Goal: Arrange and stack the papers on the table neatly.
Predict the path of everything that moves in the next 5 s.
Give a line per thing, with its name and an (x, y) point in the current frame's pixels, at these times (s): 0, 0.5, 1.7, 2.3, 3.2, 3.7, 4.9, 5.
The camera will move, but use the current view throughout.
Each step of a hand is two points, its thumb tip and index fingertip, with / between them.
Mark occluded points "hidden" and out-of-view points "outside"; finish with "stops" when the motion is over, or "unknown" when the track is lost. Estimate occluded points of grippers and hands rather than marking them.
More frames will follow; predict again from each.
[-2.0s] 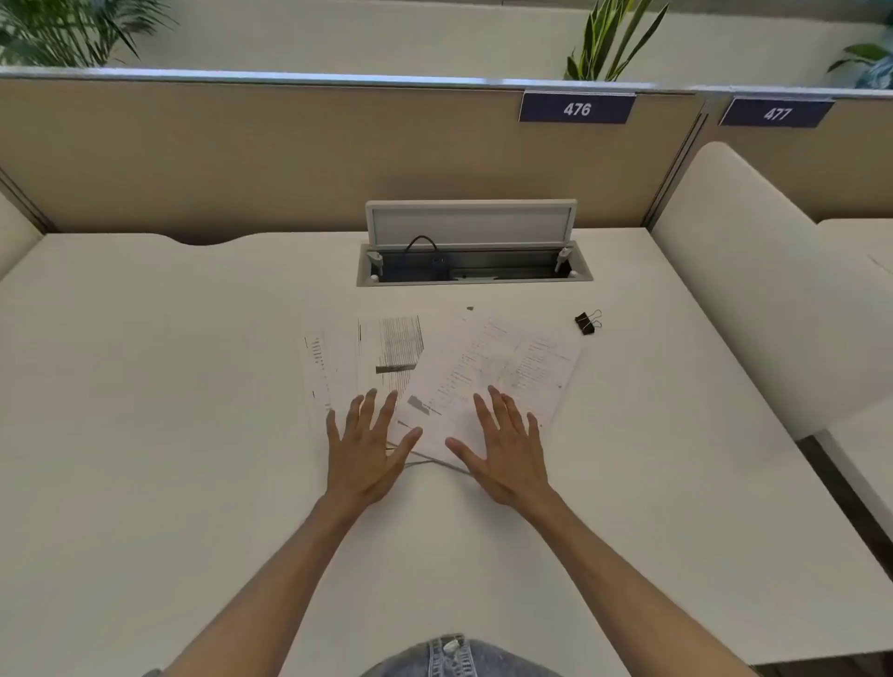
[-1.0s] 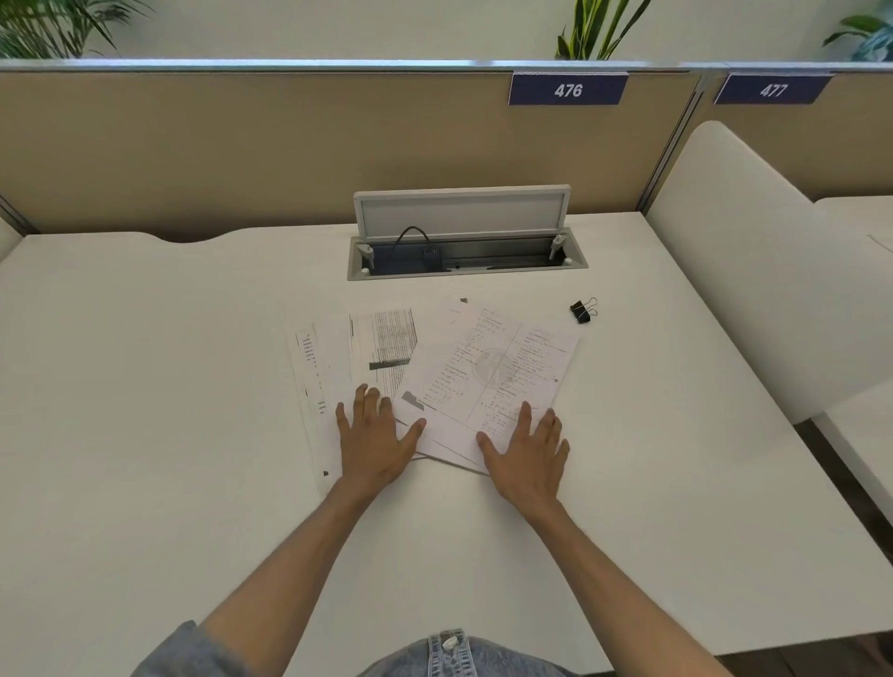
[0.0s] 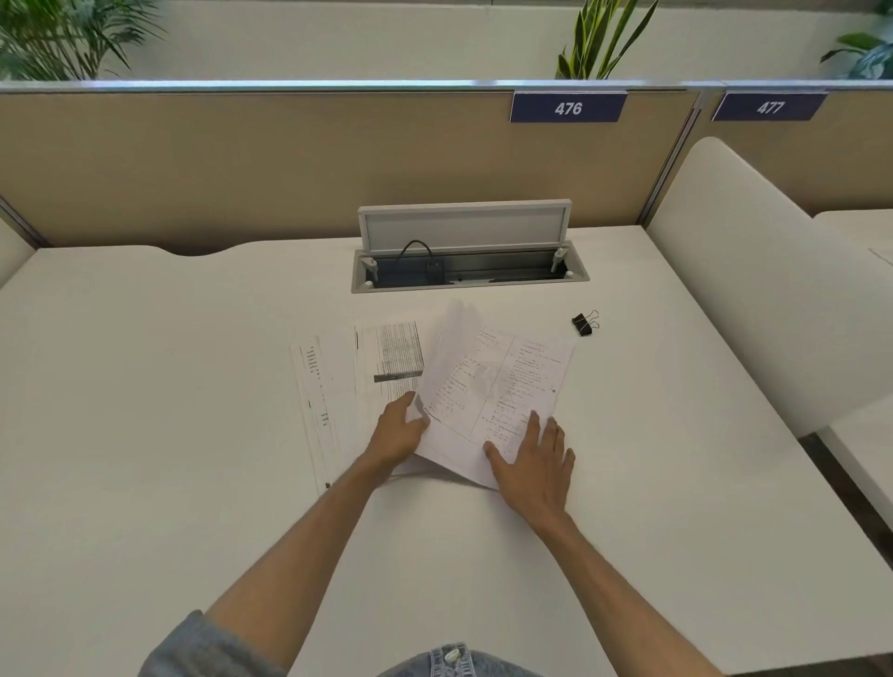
stack of printed white papers: (488, 395) (488, 364) (460, 343) (489, 368) (485, 372) (484, 372) (473, 356) (472, 353)
left hand: (427, 414)/(436, 396) (417, 418)/(422, 384) (419, 387)/(417, 372) (389, 404)/(338, 409) (402, 422)/(328, 418) (393, 424)/(351, 416) (401, 380)/(416, 366) (394, 362)/(420, 353)
right hand: (490, 441)/(541, 411) (524, 373)/(525, 366) (503, 389)/(496, 389) (531, 395)/(528, 391) (527, 402)/(525, 398) (524, 400)/(522, 396) (524, 377)/(534, 360) (526, 374)/(528, 357)

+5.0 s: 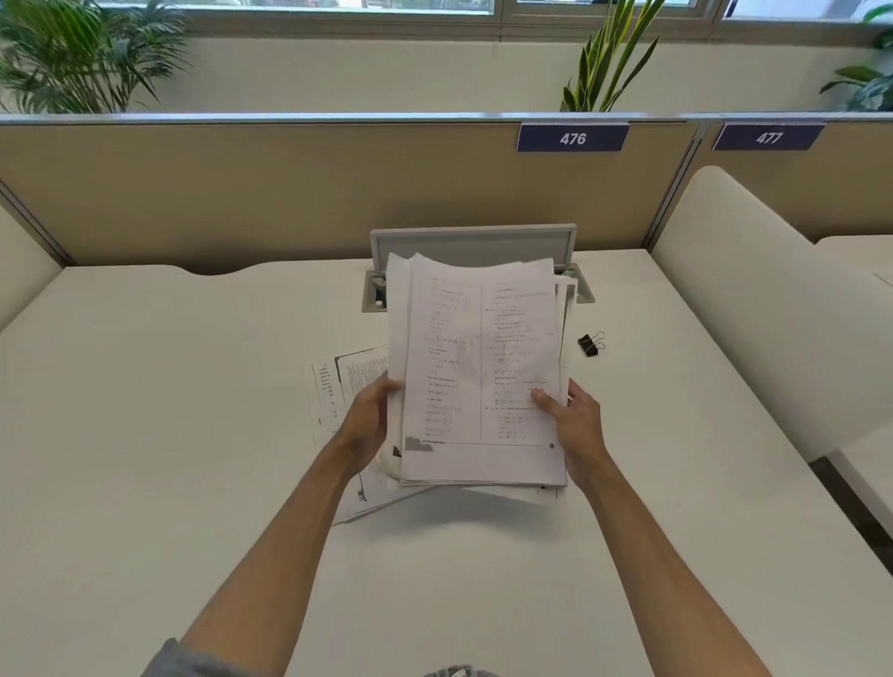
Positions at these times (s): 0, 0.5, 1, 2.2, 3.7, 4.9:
stack of printed white papers: (480, 371) (467, 359) (481, 364) (493, 380) (502, 368) (469, 374)
left hand: (403, 379)/(429, 371) (429, 361)/(422, 339) (438, 315)/(437, 301) (460, 395)/(454, 370) (368, 444)/(310, 441) (400, 387)/(412, 375)
right hand: (532, 392)/(534, 377) (509, 360)/(529, 339) (535, 315)/(536, 314) (517, 389)/(527, 372) (544, 402)/(541, 402) (512, 402)/(522, 381)

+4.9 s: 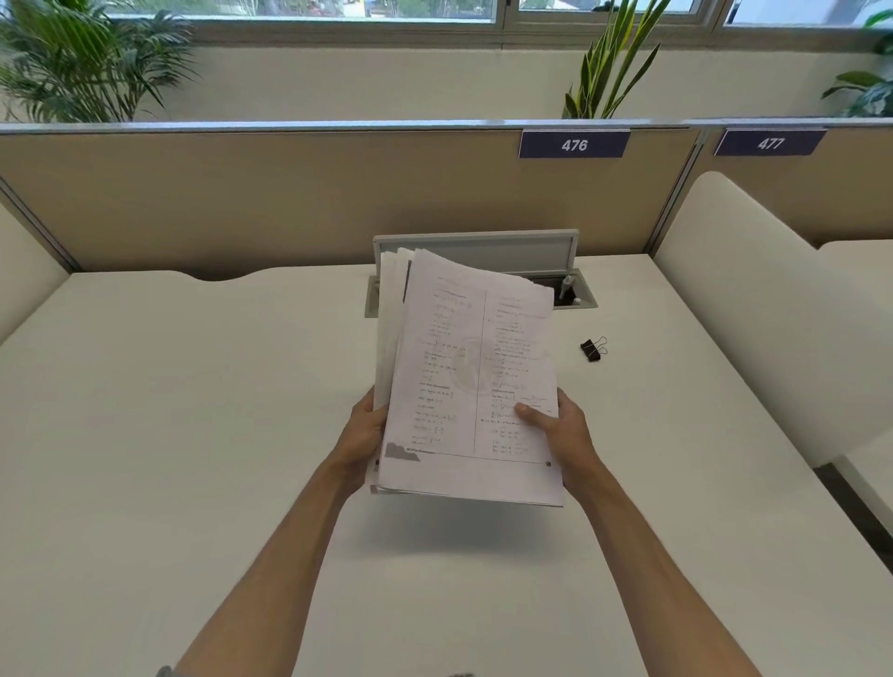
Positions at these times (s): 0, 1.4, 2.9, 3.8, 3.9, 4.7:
stack of printed white papers: (472, 380) (456, 378) (443, 374) (438, 358) (442, 360) (452, 382)
left hand: (402, 393)/(414, 381) (415, 331)/(418, 316) (408, 381)/(411, 378) (250, 303)/(342, 314) (273, 295)/(347, 322) (397, 394)/(384, 368)
right hand: (515, 408)/(525, 387) (503, 319)/(504, 319) (484, 394)/(487, 403) (515, 382)/(517, 361) (524, 376)/(524, 358) (505, 394)/(514, 385)

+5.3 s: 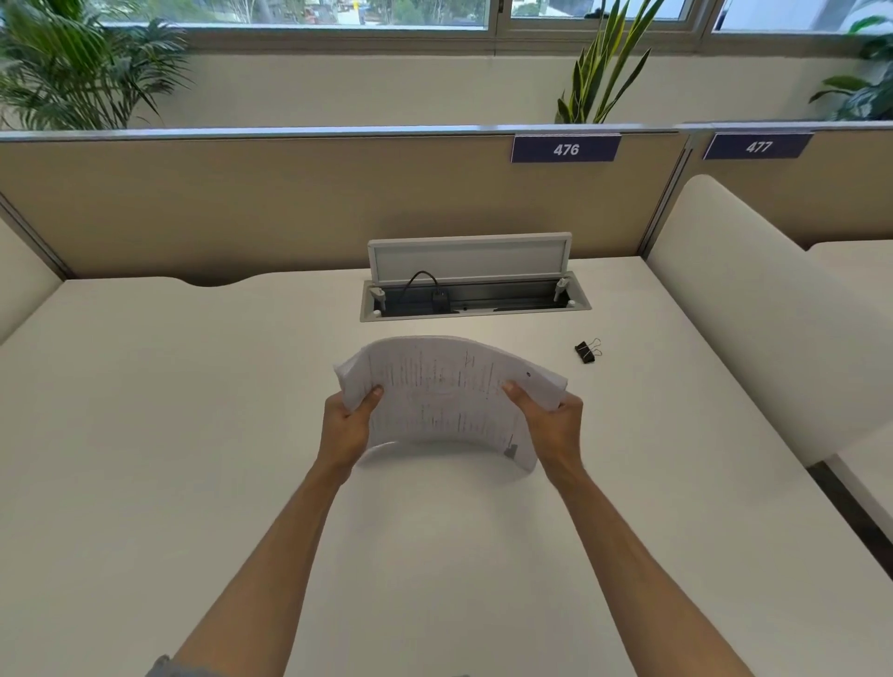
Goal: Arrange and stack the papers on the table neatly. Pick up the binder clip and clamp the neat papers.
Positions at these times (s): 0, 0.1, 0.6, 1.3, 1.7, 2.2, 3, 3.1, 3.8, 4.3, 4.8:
stack of printed white papers: (449, 395) (447, 399) (469, 390) (451, 359) (449, 383) (446, 384) (449, 405) (448, 408) (444, 407) (450, 402) (456, 414)
left hand: (379, 387)/(382, 379) (374, 375)/(382, 372) (410, 331)/(418, 350) (410, 358)/(422, 360) (413, 394)/(414, 381) (409, 384)/(415, 382) (412, 421)/(412, 410) (409, 423)/(412, 412) (408, 424)/(409, 415) (413, 421)/(417, 413) (417, 431)/(421, 424)
right hand: (509, 384)/(515, 375) (516, 366)/(523, 360) (476, 345)/(472, 354) (497, 360)/(490, 358) (475, 389)/(476, 399) (479, 396)/(475, 407) (492, 389)/(491, 390) (511, 375)/(504, 389) (595, 343)/(616, 344) (591, 339)/(600, 345) (592, 341)/(597, 345)

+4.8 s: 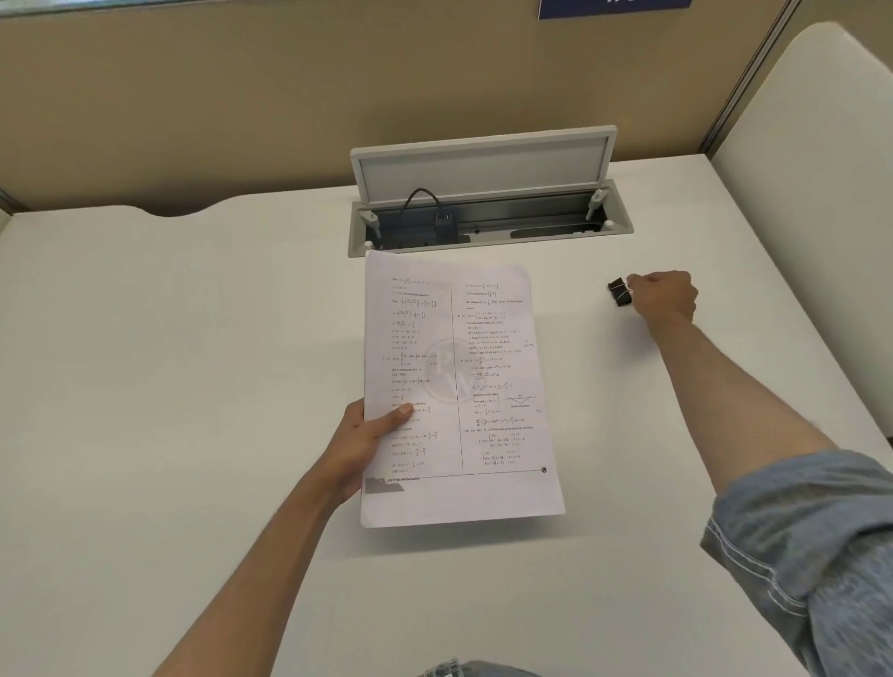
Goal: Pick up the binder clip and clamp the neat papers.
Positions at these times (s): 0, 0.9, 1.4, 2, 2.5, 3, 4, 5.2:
stack of printed white papers: (458, 385) (467, 407) (474, 419) (457, 414) (461, 407) (466, 412) (456, 410) (468, 406)
black binder clip: (619, 292) (543, 286) hidden hidden (491, 267) (389, 303) (376, 325) (411, 249)
left hand: (411, 408)/(416, 396) (419, 431)/(424, 417) (423, 439)/(433, 431) (414, 337)/(433, 332) (414, 302)/(412, 269) (411, 293)/(412, 269) (398, 297)/(400, 298) (414, 311)/(411, 267)
right hand: (634, 280)/(638, 283) (537, 263)/(515, 259) (437, 277)/(439, 278) (426, 261)/(431, 266) (485, 186)/(443, 179) (377, 266)/(379, 242) (344, 300)/(377, 263) (427, 198)/(420, 192)

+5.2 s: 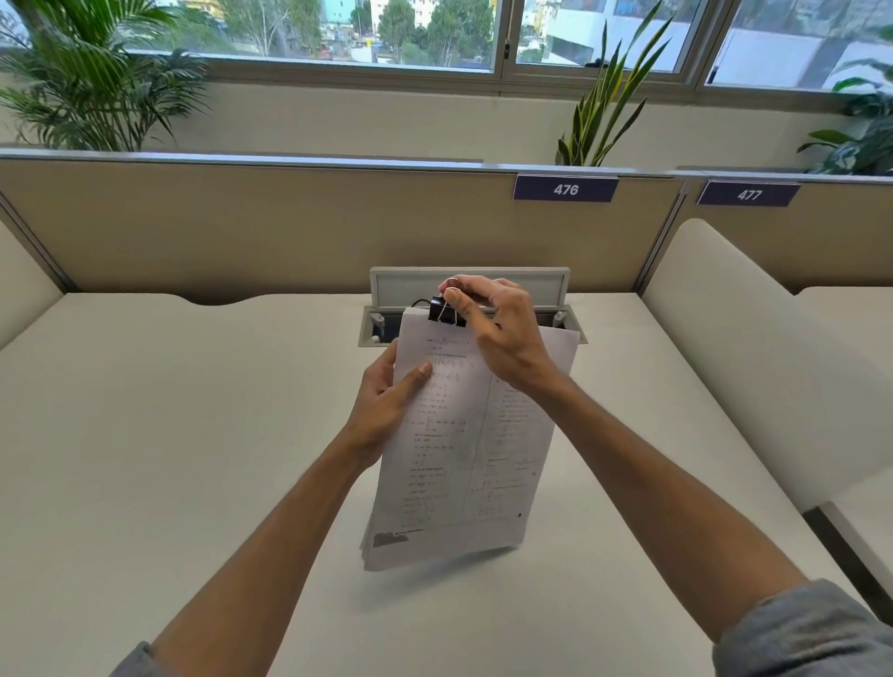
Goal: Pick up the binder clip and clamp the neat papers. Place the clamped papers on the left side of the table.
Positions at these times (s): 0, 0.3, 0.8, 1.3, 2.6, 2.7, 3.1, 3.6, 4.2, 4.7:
stack of printed white papers: (467, 440) (467, 439) (469, 438) (469, 440) (421, 387) (422, 386) (424, 360) (352, 351) (303, 348) (300, 340)
black binder clip: (446, 313) (446, 310) (449, 313) (443, 314) (336, 262) (338, 267) (368, 267) (305, 275) (269, 290) (270, 290)
left hand: (434, 363)/(431, 338) (432, 366)/(434, 338) (437, 360)/(439, 331) (442, 356)/(448, 329) (357, 306)/(356, 289) (360, 311)/(360, 295) (376, 437)/(375, 415) (356, 421)/(339, 396) (306, 401)/(297, 384) (292, 378)/(291, 378)
right hand: (451, 290)/(444, 288) (451, 285)/(445, 279) (448, 288)/(444, 289) (445, 284)/(440, 286) (487, 426)/(477, 414) (487, 425)/(477, 415) (476, 402)/(471, 390) (400, 380)/(399, 370) (379, 375)/(387, 367) (387, 386)/(392, 382)

